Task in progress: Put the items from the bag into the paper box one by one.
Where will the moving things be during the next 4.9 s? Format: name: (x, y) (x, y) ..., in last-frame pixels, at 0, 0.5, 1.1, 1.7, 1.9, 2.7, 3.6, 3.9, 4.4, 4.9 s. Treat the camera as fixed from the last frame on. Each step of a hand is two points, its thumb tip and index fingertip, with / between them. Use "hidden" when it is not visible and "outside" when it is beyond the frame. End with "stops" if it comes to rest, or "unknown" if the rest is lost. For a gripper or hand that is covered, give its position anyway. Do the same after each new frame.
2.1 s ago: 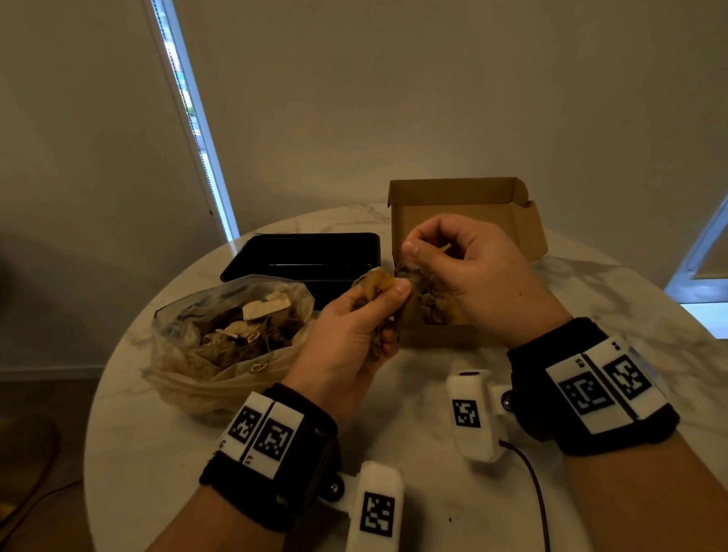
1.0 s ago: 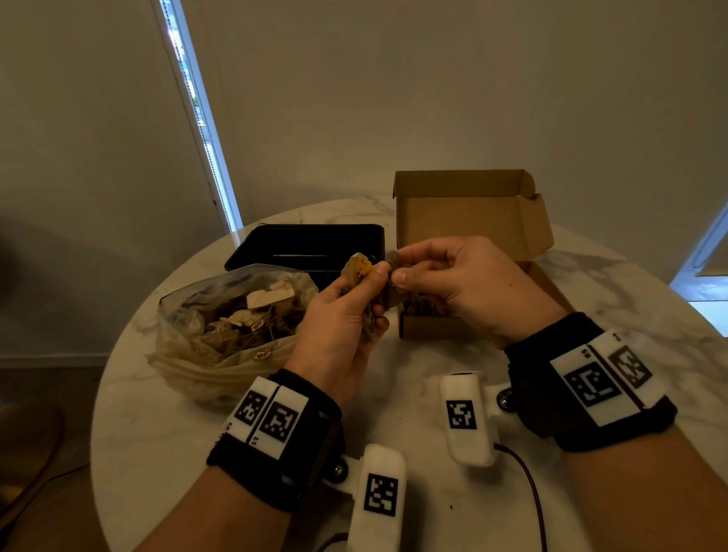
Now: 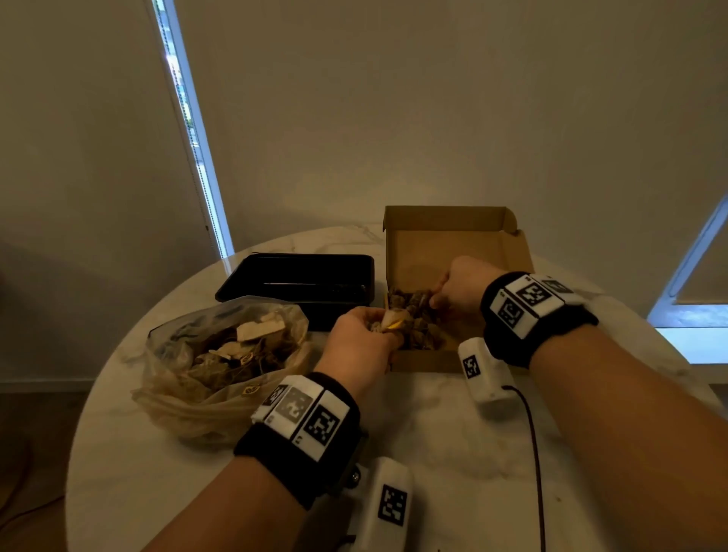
tea bag with yellow tag: (394, 321) (377, 307) (399, 275) (406, 287) (445, 282) (449, 334) hidden hidden hidden hidden
pale beige tea bag: hidden hidden hidden hidden hidden hidden (371, 329) (387, 319) (398, 294) (454, 311)
left hand: (399, 332)/(397, 314) (394, 319)/(391, 303) (404, 301)/(395, 289) (402, 298)/(404, 296) (392, 313)/(388, 304) (392, 336)/(387, 322) (334, 278)/(389, 296) (378, 284)/(400, 295) (398, 301)/(398, 294) (386, 322)/(382, 312)
right hand: (427, 305)/(438, 302) (436, 297)/(434, 304) (403, 274)/(402, 276) (414, 296)/(411, 290) (455, 284)/(453, 280) (459, 322)/(451, 327) (369, 311)/(380, 327) (391, 295)/(393, 305) (395, 295)/(409, 286) (459, 308)/(461, 308)

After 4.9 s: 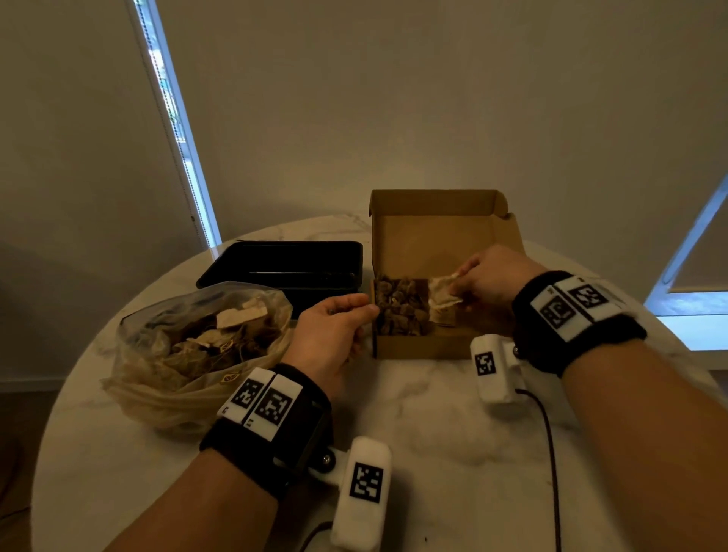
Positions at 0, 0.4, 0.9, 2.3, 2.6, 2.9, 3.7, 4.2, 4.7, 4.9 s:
pale beige tea bag: (444, 294) (444, 309) stops
tea bag with green tag: hidden hidden hidden (377, 279) (387, 275) (414, 254) (413, 260) (381, 271) (344, 264) (330, 259)
left hand: (374, 307)/(370, 297) (379, 317)/(374, 307) (344, 280)/(361, 289) (376, 281)/(378, 279) (371, 275)/(380, 279) (354, 275)/(364, 282) (368, 269)/(370, 270) (368, 267)/(371, 266) (332, 256)/(333, 260) (320, 255)/(320, 256)
right hand: (449, 292)/(451, 292) (448, 288)/(458, 291) (424, 279)/(415, 284) (386, 272)/(388, 278) (385, 269)/(383, 271) (419, 238)/(415, 240) (414, 245)/(411, 239) (376, 276)/(382, 277) (388, 309)/(384, 315) (400, 307)/(396, 310)

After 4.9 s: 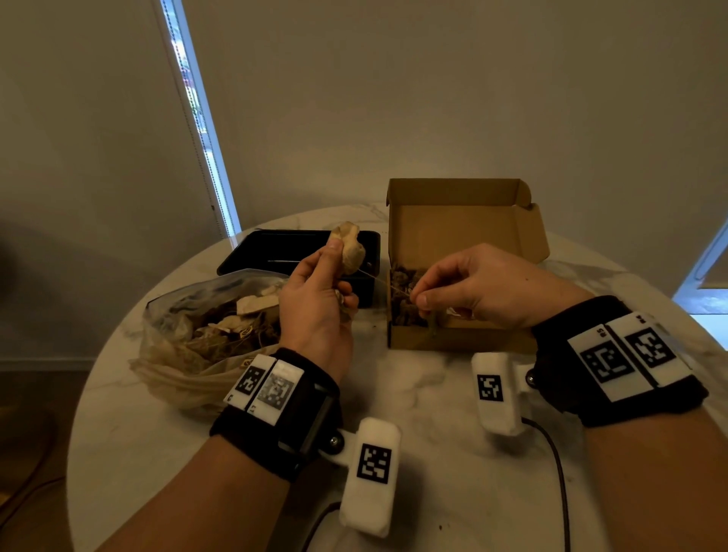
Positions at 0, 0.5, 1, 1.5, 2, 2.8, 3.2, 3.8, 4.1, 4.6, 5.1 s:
tea bag with green tag: (349, 248) (342, 250) (378, 250) (415, 289) (421, 287) (466, 307) stops
flat cream tea bag: hidden hidden hidden hidden hidden hidden hidden hidden hidden (397, 279) (409, 262)
left hand: (339, 243)/(339, 245) (331, 245)/(333, 249) (371, 246)/(375, 249) (407, 272)/(406, 282) (408, 266)/(412, 269) (402, 286)/(404, 281) (403, 288)/(405, 284) (370, 266)/(399, 283) (337, 256)/(397, 277) (375, 247)/(406, 274) (390, 257)/(406, 265)
right hand: (418, 297)/(414, 301) (422, 287)/(418, 290) (448, 260)/(438, 254) (433, 233)/(435, 234) (415, 255)/(429, 238) (467, 302)/(473, 296) (471, 292)/(475, 296) (451, 288)/(467, 319) (385, 279)/(392, 289) (402, 260)/(405, 270) (421, 248)/(419, 260)

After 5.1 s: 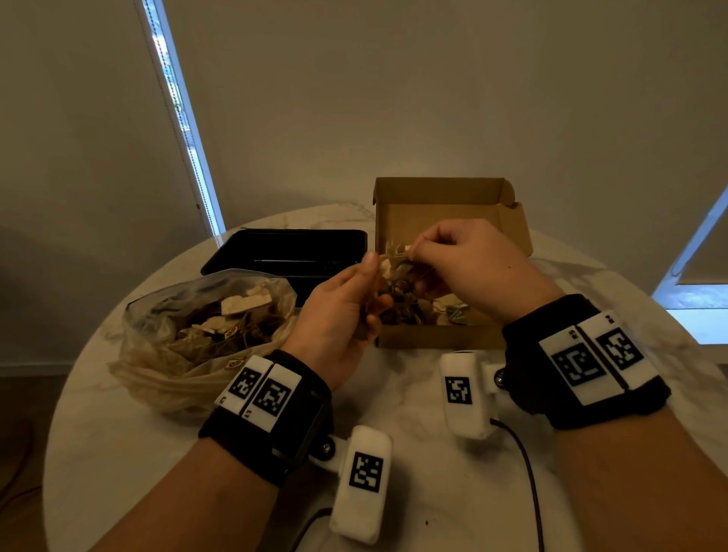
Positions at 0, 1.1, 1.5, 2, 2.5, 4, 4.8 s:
flat cream tea bag: (395, 261) (401, 253) (450, 261) (450, 299) stops
cream tea bag with string: hidden (384, 268) (380, 273) (383, 277) (395, 277) (408, 254) (329, 247)
left hand: (376, 256)/(392, 263) (390, 268)/(389, 263) (371, 263)/(372, 266) (376, 265)/(377, 270) (389, 270)/(390, 270) (406, 270)/(409, 276) (334, 245)/(339, 241)
right hand: (406, 246)/(405, 258) (406, 253)/(416, 246) (462, 250)/(467, 251) (458, 297)/(475, 301) (440, 252)/(449, 276) (410, 249)/(415, 261) (426, 266)/(420, 273)

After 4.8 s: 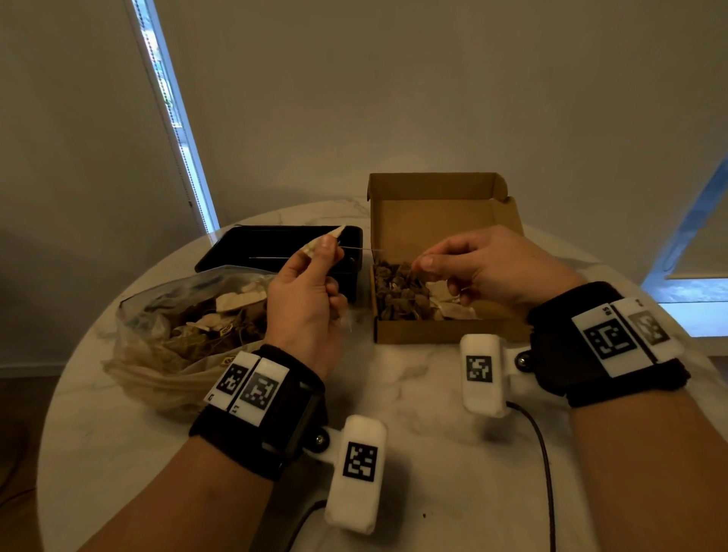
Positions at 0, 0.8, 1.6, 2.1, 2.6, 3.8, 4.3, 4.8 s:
cream tea bag with string: (324, 242) (397, 262) (450, 289) (446, 299) stops
brown tea bag with white tag: hidden hidden hidden hidden (349, 310) (375, 253) (359, 244) (388, 274)
left hand: (329, 241)/(334, 237) (400, 271)/(405, 272) (375, 278)/(373, 271) (363, 270)/(375, 273) (311, 243)/(374, 261) (372, 246)/(377, 244) (355, 234)/(363, 236) (389, 263)/(388, 260)
right hand: (421, 261)/(416, 268) (422, 248)/(411, 252) (460, 280)/(458, 278) (456, 272)/(461, 284) (383, 255)/(381, 266) (398, 259)/(387, 245) (380, 261)/(372, 264) (408, 209)/(400, 217)

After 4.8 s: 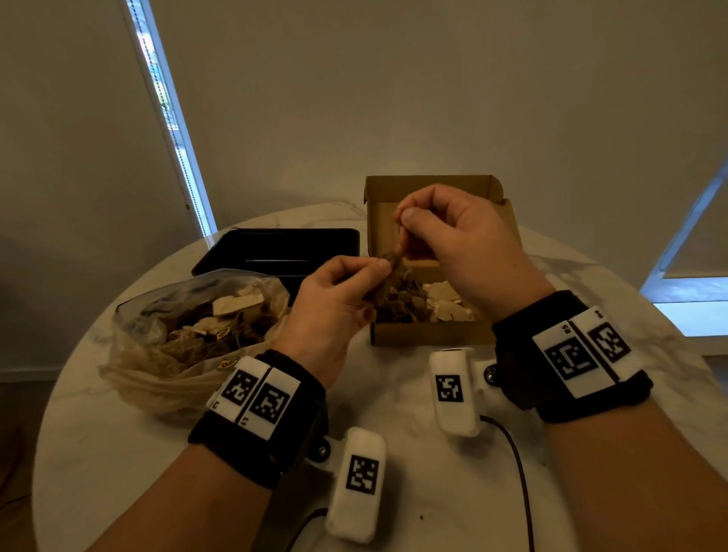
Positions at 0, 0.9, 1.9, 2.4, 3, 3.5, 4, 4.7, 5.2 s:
brown tea bag with white tag: (384, 277) (355, 271) (357, 274) (388, 261) (415, 249) (380, 275) (375, 277) (368, 280) hidden
bunch of tangled tea bags: hidden hidden hidden hidden hidden hidden hidden (212, 324) (209, 257)
left hand: (386, 266)/(385, 263) (353, 260)/(344, 246) (352, 256)/(358, 245) (372, 258)/(376, 240) (370, 292)/(370, 272) (377, 302)/(368, 283) (325, 250)/(328, 235) (165, 327)/(171, 304) (176, 317)/(167, 295)
right hand: (404, 211)/(397, 220) (399, 244)/(401, 243) (393, 265)/(389, 266) (387, 247)/(403, 228) (409, 243)/(418, 243) (372, 264)/(384, 261) (337, 254)/(338, 255) (235, 327)/(229, 310) (230, 253)/(224, 248)

